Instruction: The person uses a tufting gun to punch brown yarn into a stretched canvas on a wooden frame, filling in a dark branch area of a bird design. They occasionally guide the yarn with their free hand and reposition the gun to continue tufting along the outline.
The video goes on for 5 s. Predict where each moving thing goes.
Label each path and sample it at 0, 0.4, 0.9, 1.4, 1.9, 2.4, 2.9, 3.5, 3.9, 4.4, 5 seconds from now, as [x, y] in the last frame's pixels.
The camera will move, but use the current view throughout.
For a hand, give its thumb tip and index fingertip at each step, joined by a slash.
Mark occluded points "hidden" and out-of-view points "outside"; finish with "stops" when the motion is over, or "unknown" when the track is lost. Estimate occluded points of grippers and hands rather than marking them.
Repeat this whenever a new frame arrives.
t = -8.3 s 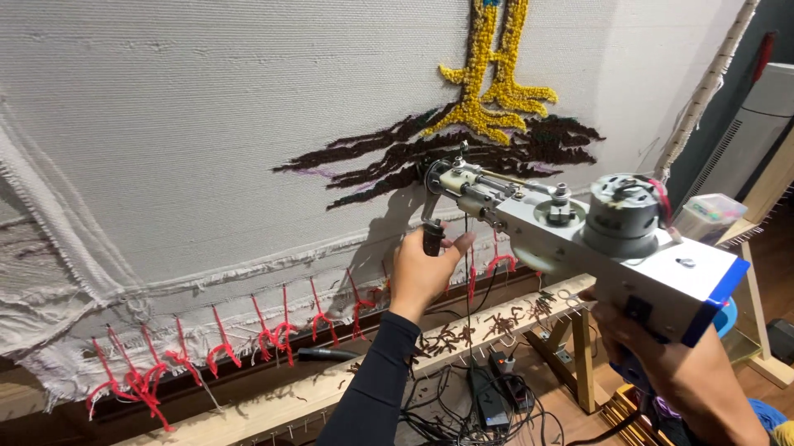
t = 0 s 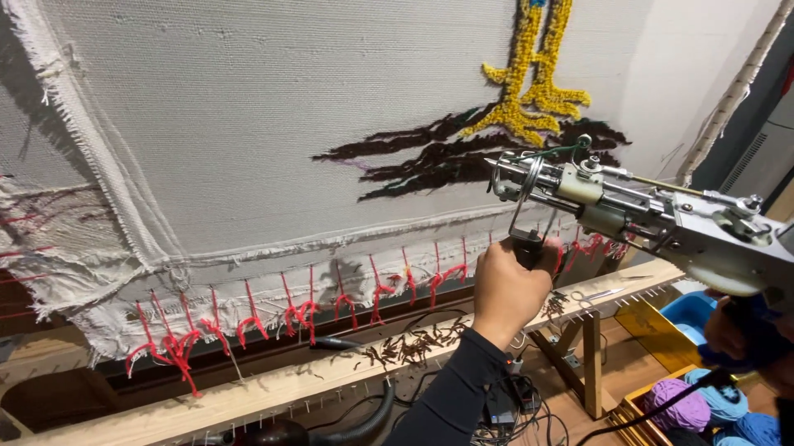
silver tufting gun with blue handle: [695, 233] [707, 229] [735, 223] [720, 238] [762, 215] [777, 191] [767, 225] [699, 232] [690, 220] [663, 224] [624, 250]
left hand: [548, 259]/[533, 285] [522, 209]/[497, 214] [509, 202]/[499, 208] [450, 211]/[427, 181] [432, 234]/[420, 183] [453, 229]/[397, 190] [630, 258]/[613, 221] [549, 273]/[564, 266] [559, 239]/[546, 223] [535, 234]/[530, 241] [489, 248]/[491, 258]
right hand: outside/[761, 307] outside/[721, 289] outside/[735, 283] outside/[732, 290] outside/[755, 284] outside/[765, 278] outside/[740, 277] [771, 286]/[690, 288] [756, 280]/[676, 282] [731, 293]/[665, 289] [657, 333]/[623, 328]

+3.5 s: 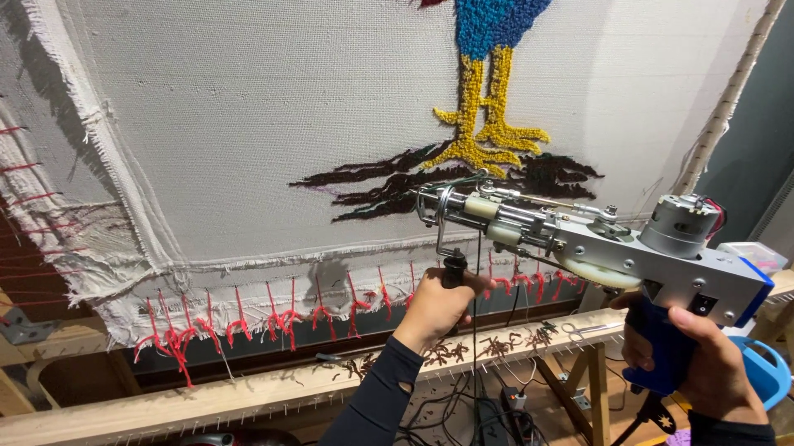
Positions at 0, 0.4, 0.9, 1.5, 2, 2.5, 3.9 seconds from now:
silver tufting gun with blue handle: [608, 256] [596, 246] [575, 249] [533, 270] [506, 284] [494, 275] [418, 268]
left hand: [474, 290]/[490, 284] [475, 258]/[474, 245] [456, 254]/[461, 260] [421, 265]/[428, 274] [394, 277]/[403, 285] [389, 274]/[396, 283] [334, 238]/[318, 236]
right hand: [674, 310]/[617, 311] [662, 303]/[605, 306] [641, 316]/[598, 313] [558, 346]/[541, 343] [532, 366]/[520, 362] [514, 354]/[505, 353] [398, 333]/[388, 334]

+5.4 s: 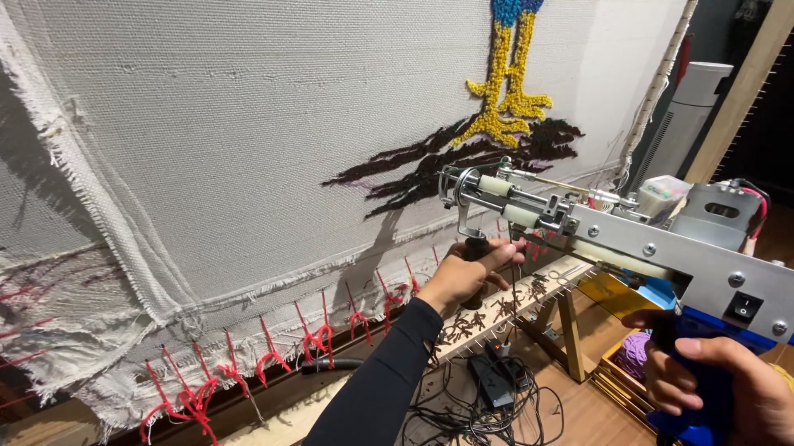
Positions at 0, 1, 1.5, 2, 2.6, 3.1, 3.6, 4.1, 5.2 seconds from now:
silver tufting gun with blue handle: [627, 244] [680, 222] [670, 228] [621, 245] [609, 243] [600, 240] [593, 238] [572, 240] [555, 240]
left hand: [511, 247]/[522, 243] [405, 187]/[406, 185] [440, 219]/[428, 227] [486, 265]/[490, 235] [489, 264]/[494, 265] [486, 272]/[481, 278] [479, 258]/[481, 268] [443, 247]/[448, 242] [424, 232]/[396, 237]
right hand: [686, 346]/[640, 328] [748, 337]/[676, 308] [749, 341]/[674, 312] [690, 347]/[642, 332] [665, 339]/[620, 323] [657, 335]/[611, 316] [648, 336]/[602, 315] [600, 329]/[558, 310] [566, 327]/[541, 320]

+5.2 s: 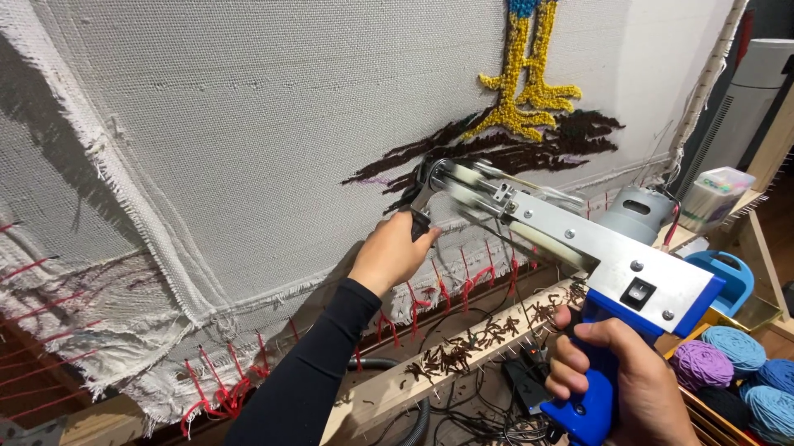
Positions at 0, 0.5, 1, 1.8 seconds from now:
silver tufting gun with blue handle: [573, 239] [575, 235] [579, 235] [699, 225]
left hand: [439, 232]/[412, 237] [441, 228]/[415, 231] [446, 225]/[422, 231] [553, 226]/[566, 229]
right hand: [583, 329]/[558, 321] [589, 326]/[560, 316] [588, 322]/[563, 316] [774, 338]/[707, 319]

